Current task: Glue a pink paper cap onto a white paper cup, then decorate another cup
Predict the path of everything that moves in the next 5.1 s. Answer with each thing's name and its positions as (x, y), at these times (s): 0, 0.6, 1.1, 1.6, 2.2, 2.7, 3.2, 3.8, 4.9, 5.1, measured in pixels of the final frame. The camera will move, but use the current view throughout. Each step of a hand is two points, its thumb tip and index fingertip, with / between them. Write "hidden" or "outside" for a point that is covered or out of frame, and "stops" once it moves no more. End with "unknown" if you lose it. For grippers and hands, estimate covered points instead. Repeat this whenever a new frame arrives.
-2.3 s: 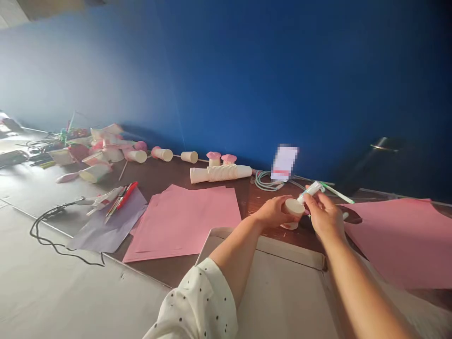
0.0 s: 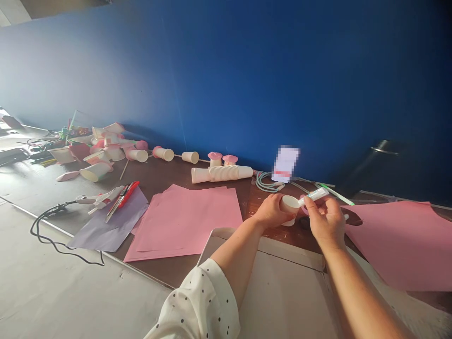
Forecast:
white glue stick: (313, 196) (311, 196) (313, 195) (312, 196) (306, 196) (323, 195) (308, 195) (303, 196) stops
left hand: (297, 216)/(289, 202) (296, 221)/(294, 203) (298, 223)/(296, 205) (299, 223)/(296, 205) (298, 223)/(296, 207) (298, 223)/(296, 204) (302, 226)/(288, 205) (300, 223)/(289, 209) stops
right hand: (305, 196)/(311, 199) (303, 196)/(307, 193) (304, 194)/(308, 191) (305, 197)/(310, 192) (299, 199)/(301, 193) (314, 194)/(317, 189) (301, 199)/(305, 193) (297, 198)/(299, 192) (299, 197)/(304, 195) (299, 196)/(303, 194)

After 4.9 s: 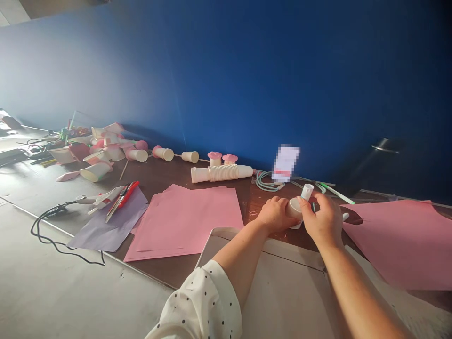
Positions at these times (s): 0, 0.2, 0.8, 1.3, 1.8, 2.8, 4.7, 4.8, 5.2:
white paper cup: (295, 212) (295, 211) (298, 212) (295, 211) (295, 212) (295, 213) (288, 206) stops
white glue stick: (306, 194) (304, 194) (323, 194) (307, 194) (304, 195) (303, 195) hidden hidden hidden
left hand: (300, 222)/(290, 209) (299, 221)/(290, 208) (299, 223)/(290, 208) (297, 221)/(290, 210) (297, 221)/(290, 210) (298, 222)/(290, 210) (291, 215)/(282, 202) stops
right hand: (300, 196)/(304, 194) (299, 195)/(303, 193) (315, 193)/(315, 191) (301, 196)/(303, 190) (298, 198)/(298, 191) (298, 198)/(299, 191) unknown

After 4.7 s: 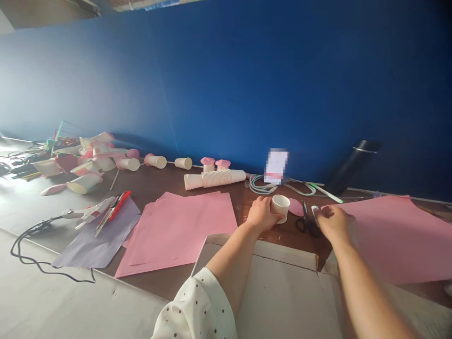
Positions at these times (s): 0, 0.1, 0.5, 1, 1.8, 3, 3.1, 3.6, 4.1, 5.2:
round pink paper cap: (295, 207) (295, 207) (295, 207) (297, 197) (287, 199) (288, 207) (288, 208) (289, 207) (281, 199) (284, 203)

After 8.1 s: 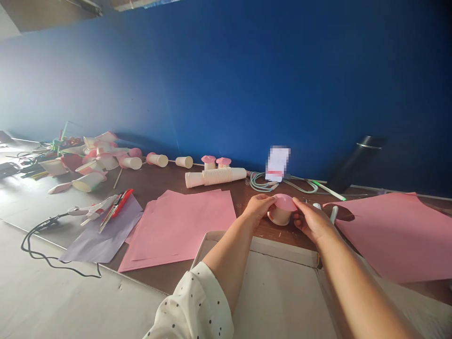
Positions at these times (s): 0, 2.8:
left hand: (281, 194)/(275, 203) (274, 199)/(283, 195)

